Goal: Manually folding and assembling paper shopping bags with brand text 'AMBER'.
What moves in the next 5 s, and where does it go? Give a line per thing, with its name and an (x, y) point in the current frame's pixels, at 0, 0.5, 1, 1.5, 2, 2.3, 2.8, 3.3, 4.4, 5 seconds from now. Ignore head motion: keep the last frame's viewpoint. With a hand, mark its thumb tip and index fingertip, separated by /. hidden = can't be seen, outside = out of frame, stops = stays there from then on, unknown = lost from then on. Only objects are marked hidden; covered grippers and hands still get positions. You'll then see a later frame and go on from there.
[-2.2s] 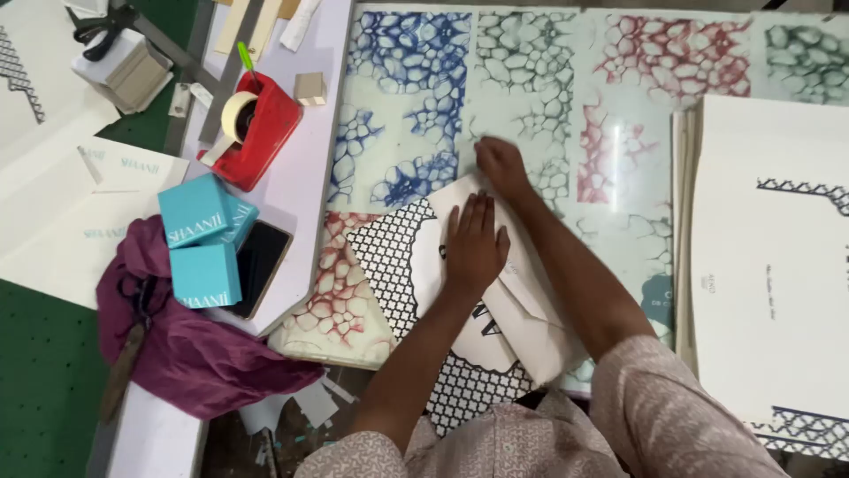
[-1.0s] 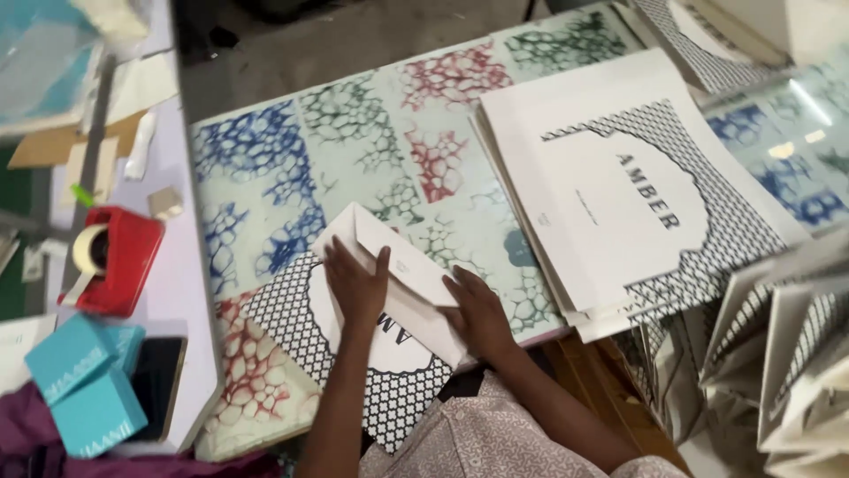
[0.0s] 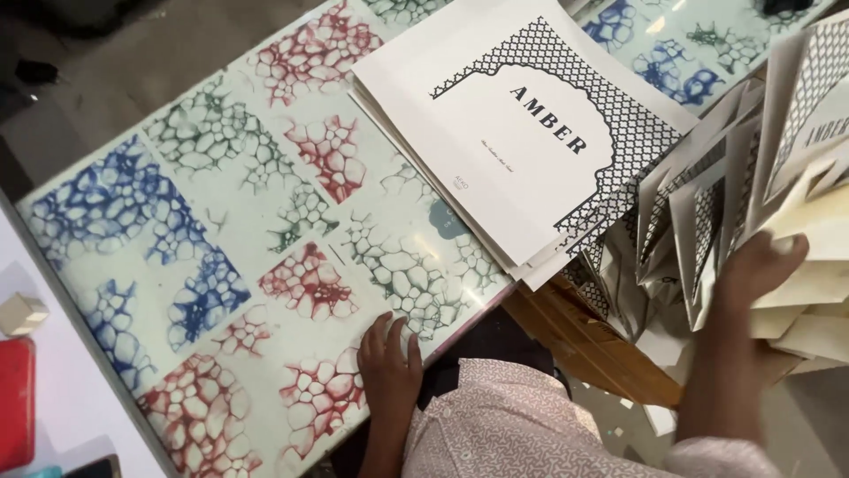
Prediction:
folded AMBER paper bag: (807, 272) (767, 386) (767, 386) (767, 386) (767, 386) (767, 386) hidden hidden hidden hidden
white AMBER paper bag: (524, 133) (524, 133) (520, 142) (441, 169) (320, 343) (304, 335) (333, 348) (268, 426) (92, 386) (100, 401)
left hand: (413, 337)/(402, 320) (406, 335)/(397, 320) (404, 339)/(402, 327) (399, 353)/(400, 343) (264, 283)/(220, 263) (222, 283)/(188, 277) (221, 284)/(203, 290) (246, 257)/(251, 272) (284, 434)/(243, 439) (334, 412)/(288, 400)
right hand: (773, 244)/(798, 236) (467, 275)/(460, 234) (509, 246)/(512, 234) (466, 274)/(458, 278) (487, 298)/(489, 308) (469, 307)/(463, 296) (455, 302)/(449, 297) (297, 322)/(268, 269) (354, 280)/(393, 262) outside/(420, 419)

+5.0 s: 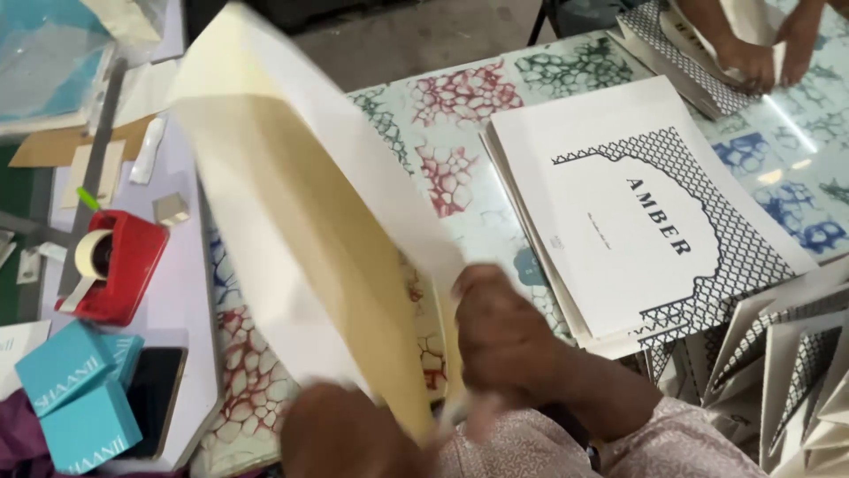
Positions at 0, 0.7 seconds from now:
white AMBER paper bag: (325, 239) (343, 309)
left hand: (402, 361)/(367, 338) (383, 413)/(339, 343)
right hand: (474, 448)/(482, 385) (584, 355)/(573, 336)

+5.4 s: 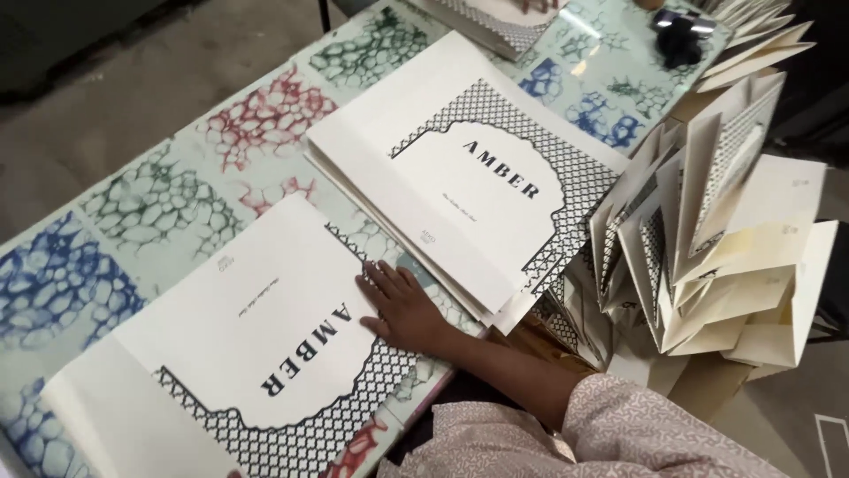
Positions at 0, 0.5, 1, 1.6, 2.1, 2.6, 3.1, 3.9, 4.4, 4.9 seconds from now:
white AMBER paper bag: (252, 345) (264, 354) (236, 379) (253, 377) (231, 384) (239, 363) (253, 378) (249, 365) (240, 369) (244, 376)
right hand: (363, 318)/(362, 274) (349, 327)/(342, 287) (349, 305)/(349, 266) (362, 300)/(375, 285) (345, 340)/(313, 313) (326, 362)/(311, 326) (307, 356)/(286, 319) (315, 354)/(320, 304) (325, 348)/(318, 315) (352, 335)/(344, 312)

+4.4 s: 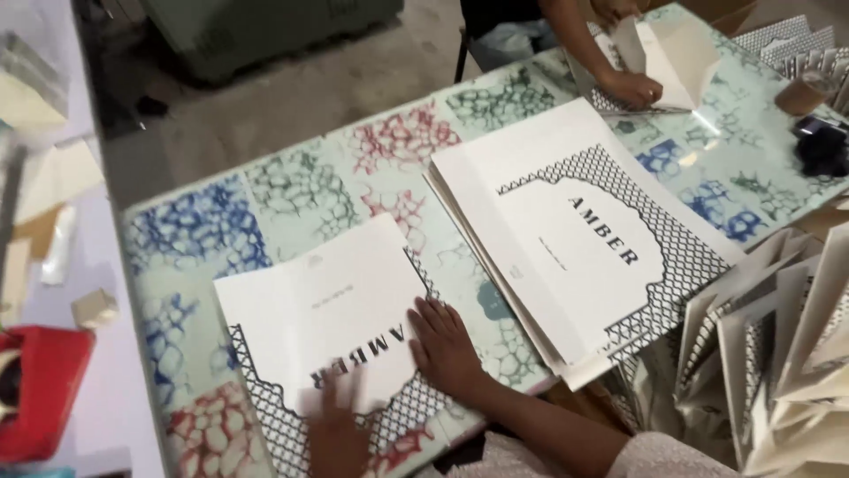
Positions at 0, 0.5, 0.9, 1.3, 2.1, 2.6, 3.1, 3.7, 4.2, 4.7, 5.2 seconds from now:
white AMBER paper bag: (342, 345) (344, 353) (296, 313) (371, 405) (364, 382) (355, 370) (345, 382) (339, 397) (342, 392) (316, 385) (302, 404)
left hand: (382, 401)/(357, 365) (266, 410)/(244, 401) (209, 408)/(202, 402) (280, 399)/(266, 386) (401, 356)/(342, 304) (309, 334)/(292, 323) (349, 346)/(324, 319) (425, 382)/(398, 360) (499, 414)/(454, 384) (435, 417)/(425, 405) (439, 444)/(417, 387)
right hand: (416, 344)/(415, 312) (441, 338)/(439, 314) (458, 319)/(470, 277) (467, 316)/(478, 288) (413, 330)/(399, 294) (358, 420)/(312, 387) (438, 440)/(440, 401) (460, 426)/(446, 401) (459, 454)/(451, 432) (426, 459)/(421, 443) (440, 412)/(437, 398)

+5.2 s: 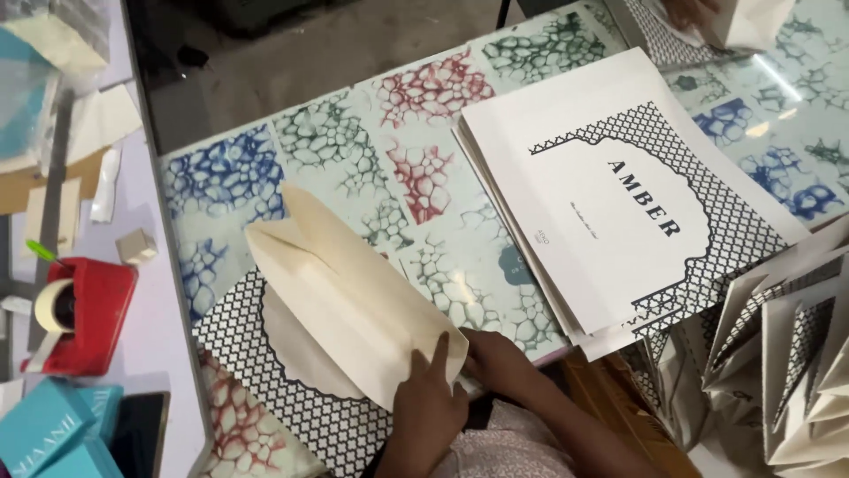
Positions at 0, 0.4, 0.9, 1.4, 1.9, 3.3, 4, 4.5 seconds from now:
white AMBER paper bag: (332, 325) (330, 316) (344, 317) (342, 318) (337, 312) (336, 294) (336, 311) (333, 311)
left hand: (455, 383)/(441, 328) (454, 388)/(451, 338) (461, 377)/(453, 339) (434, 393)/(437, 376) (419, 395)/(403, 386) (413, 386)/(371, 317) (415, 381)/(381, 321) (417, 384)/(377, 323)
right hand: (459, 356)/(458, 343) (463, 339)/(454, 328) (474, 320)/(462, 305) (469, 370)/(470, 363) (449, 345)/(451, 346) (383, 377)/(330, 336) (420, 314)/(416, 283) (380, 332)/(375, 300)

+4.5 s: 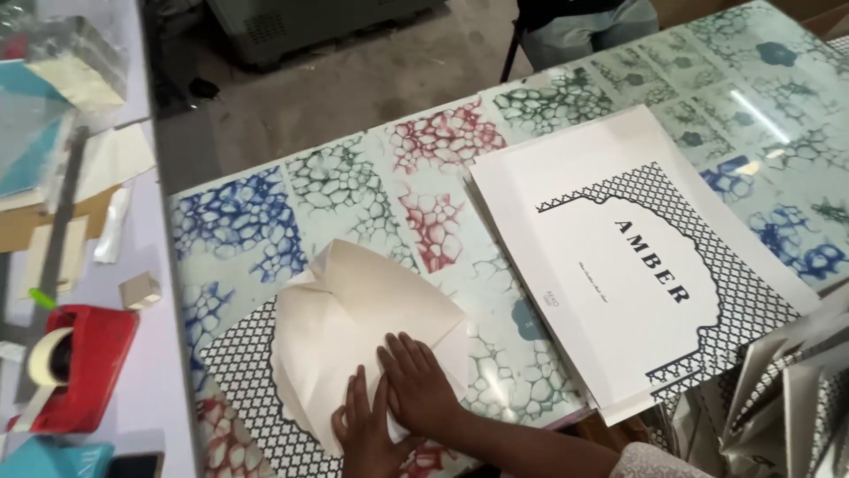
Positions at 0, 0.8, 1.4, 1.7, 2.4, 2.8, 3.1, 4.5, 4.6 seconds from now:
white AMBER paper bag: (338, 358) (336, 356) (340, 355) (371, 381) (416, 399) (415, 393) (411, 388) (404, 401) (404, 400)
left hand: (424, 437)/(382, 370) (422, 451)/(388, 375) (369, 372)/(351, 340) (330, 296)/(322, 285) (385, 300)/(394, 297) (393, 297)/(389, 272) (400, 299)/(382, 276) (410, 335)/(399, 294) (409, 334)/(395, 292)
right hand: (388, 382)/(383, 347) (403, 353)/(399, 318) (383, 389)/(381, 353) (406, 423)/(400, 382) (418, 296)/(418, 295) (430, 298)/(412, 276) (419, 295)/(416, 267) (409, 319)/(401, 292) (407, 314)/(402, 288)

